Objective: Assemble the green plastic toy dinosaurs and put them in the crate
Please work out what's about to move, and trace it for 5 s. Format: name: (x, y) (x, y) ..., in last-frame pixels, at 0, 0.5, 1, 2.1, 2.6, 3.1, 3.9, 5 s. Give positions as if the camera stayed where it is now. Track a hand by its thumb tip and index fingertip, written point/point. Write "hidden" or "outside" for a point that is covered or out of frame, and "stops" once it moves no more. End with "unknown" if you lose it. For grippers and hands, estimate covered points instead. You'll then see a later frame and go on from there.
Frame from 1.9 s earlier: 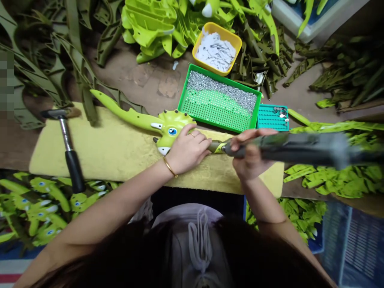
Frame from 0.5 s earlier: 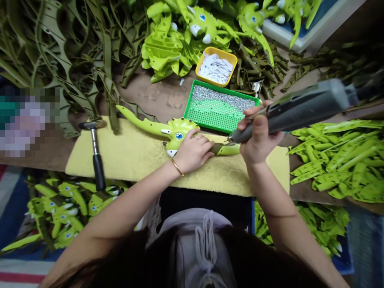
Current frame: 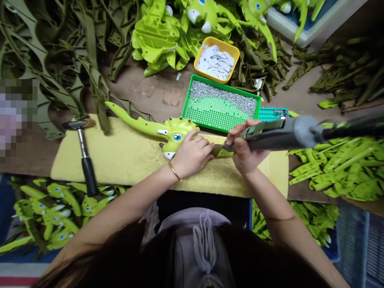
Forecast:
grey electric screwdriver: (275, 136) (275, 79) (296, 95) (298, 73) (265, 72) (283, 71) (274, 114) (249, 60)
assembled green dinosaur toy: (178, 136) (180, 137) (181, 136) (185, 140) (185, 140) (187, 143) (198, 145) (198, 142)
left hand: (214, 153)/(215, 146) (173, 163)/(165, 158) (188, 151)/(188, 151) (186, 165)/(182, 159) (179, 153)/(172, 149) (182, 156)/(174, 151) (192, 159)/(184, 154) (192, 155)/(186, 151)
right hand: (240, 134)/(252, 116) (249, 79)/(250, 82) (282, 97)/(288, 70) (248, 85)/(253, 83) (239, 73)/(240, 70) (252, 72)/(251, 76) (243, 128)/(251, 104) (219, 68)/(229, 60)

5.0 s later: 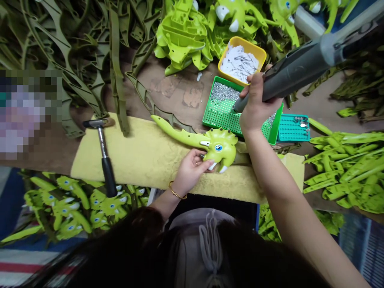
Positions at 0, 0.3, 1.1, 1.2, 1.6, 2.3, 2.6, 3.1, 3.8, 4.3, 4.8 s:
grey electric screwdriver: (291, 72) (284, 77) (282, 181) (280, 185) (287, 75) (276, 75) (319, 73) (303, 104) (291, 102) (272, 128) (287, 65)
assembled green dinosaur toy: (220, 148) (220, 149) (220, 147) (220, 146) (219, 150) (221, 150) (223, 150) (223, 155) (223, 154) (221, 155) (229, 159)
left hand: (215, 162)/(206, 156) (217, 163)/(206, 156) (218, 172)/(206, 158) (218, 172)/(206, 158) (218, 174)/(209, 158) (216, 173)/(207, 159) (216, 172)/(210, 157) (219, 171)/(214, 155) (215, 172)/(214, 156) (195, 126)/(186, 124) (197, 137)/(187, 132)
right hand: (258, 78)/(264, 69) (262, 76)/(267, 63) (222, 197)/(236, 163) (220, 199)/(231, 162) (264, 77)/(267, 71) (245, 82)/(249, 74) (268, 81)/(265, 76) (248, 131)/(253, 107) (232, 131)/(236, 111) (219, 148)/(228, 126) (253, 76)/(258, 74)

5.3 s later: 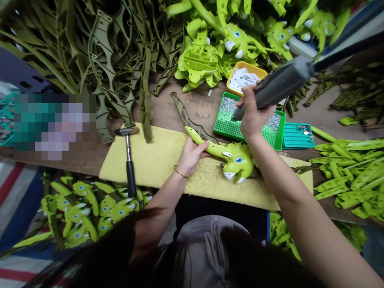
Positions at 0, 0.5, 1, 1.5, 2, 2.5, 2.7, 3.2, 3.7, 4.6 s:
grey electric screwdriver: (276, 86) (281, 121) (275, 78) (270, 79) (259, 75) (235, 87) (297, 79) (309, 121) stops
assembled green dinosaur toy: (239, 160) (228, 160) (238, 160) (237, 159) (224, 160) (224, 161) (235, 162) (220, 176) (106, 199) (171, 148)
left hand: (211, 141)/(201, 138) (212, 141)/(201, 138) (200, 133)/(195, 131) (199, 132)/(195, 130) (203, 132)/(195, 132) (200, 132)/(195, 132) (205, 146)/(202, 123) (201, 170)/(213, 164) (93, 218)/(60, 206) (169, 180)/(165, 166)
right hand: (252, 88)/(256, 86) (224, 138)/(227, 119) (247, 81)/(253, 73) (238, 86)/(247, 72) (199, 97)/(205, 74) (186, 103)/(184, 92) (261, 87)/(251, 61) (231, 84)/(234, 84) (245, 79)/(240, 76) (261, 157)/(265, 154)

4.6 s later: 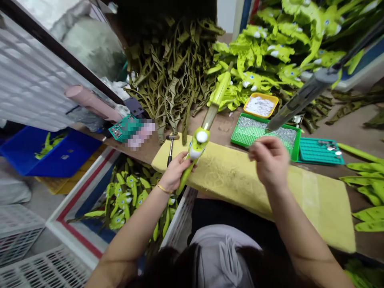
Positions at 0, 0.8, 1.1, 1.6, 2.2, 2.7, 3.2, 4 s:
assembled green dinosaur toy: (199, 142) (185, 155) (176, 166) (146, 187) (167, 196) (165, 192) (169, 190) (176, 188)
black-handled hammer: (170, 154) (170, 154) (170, 154) (169, 158) (217, 168) (219, 175) (214, 158) (193, 184)
left hand: (195, 159)/(193, 156) (185, 172)/(175, 165) (173, 182)/(158, 176) (141, 205)/(137, 198) (162, 211)/(151, 203) (160, 207)/(153, 200) unknown
right hand: (255, 145)/(259, 145) (209, 130)/(213, 131) (193, 130)/(201, 140) (162, 174)/(167, 169) (222, 183)/(221, 168) (225, 190)/(221, 175) (220, 169)/(217, 157) (208, 196)/(199, 183)

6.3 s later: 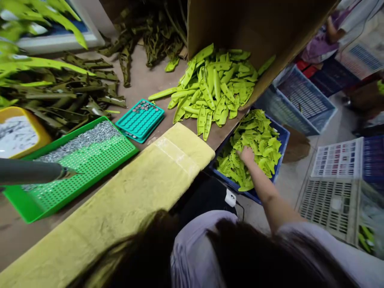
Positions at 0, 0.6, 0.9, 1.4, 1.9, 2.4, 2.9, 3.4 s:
small LED light module: hidden hidden hidden hidden (145, 106) (139, 135) (131, 150) (134, 158)
right hand: (241, 148)/(245, 147) (237, 149)/(241, 147) (244, 145)/(246, 145) (150, 168)/(146, 163) (146, 111)/(147, 111) (136, 135)/(134, 131) (130, 146)/(132, 147) (132, 156)/(123, 148)

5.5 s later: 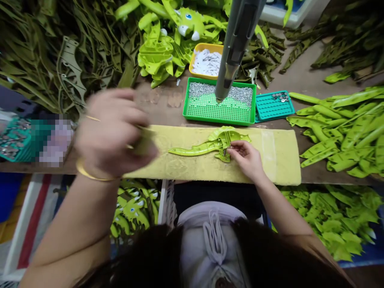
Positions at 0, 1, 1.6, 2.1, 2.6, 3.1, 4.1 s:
green dinosaur half shell: (221, 143) (226, 144) (225, 142) (222, 144) (221, 144) (220, 146) (231, 144)
olive curved plastic strip: (142, 141) (172, 145) (173, 143) (174, 141) (176, 140) (178, 143) (183, 145)
left hand: (176, 148)/(166, 146) (210, 150)/(215, 139) (215, 149)/(216, 139) (213, 148)/(216, 139) (211, 147)/(217, 139) (170, 141)/(162, 142) (224, 148)/(229, 145)
right hand: (229, 150)/(230, 146) (232, 148)/(226, 146) (230, 149)/(226, 148) (223, 143)/(218, 138) (220, 144)/(217, 139) (221, 145)/(219, 140) (228, 166)/(233, 151)

